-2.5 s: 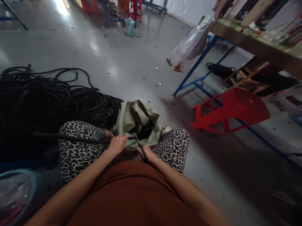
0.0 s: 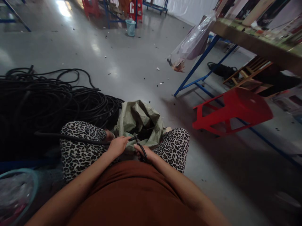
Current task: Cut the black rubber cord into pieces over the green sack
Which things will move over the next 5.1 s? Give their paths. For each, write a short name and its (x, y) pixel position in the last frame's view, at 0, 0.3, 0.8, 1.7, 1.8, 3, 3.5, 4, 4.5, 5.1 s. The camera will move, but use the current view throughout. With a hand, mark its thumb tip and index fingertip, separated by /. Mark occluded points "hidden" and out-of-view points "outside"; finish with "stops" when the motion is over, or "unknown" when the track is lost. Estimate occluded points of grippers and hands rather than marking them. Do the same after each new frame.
right hand: (135, 145)/(136, 151) (135, 145)/(137, 154) (135, 146)/(139, 154) (137, 146)/(141, 154) (137, 145)/(141, 153) (133, 146)/(134, 152) (133, 146)/(134, 153) (133, 145)/(134, 152) (135, 143)/(137, 153) (135, 145)/(137, 154)

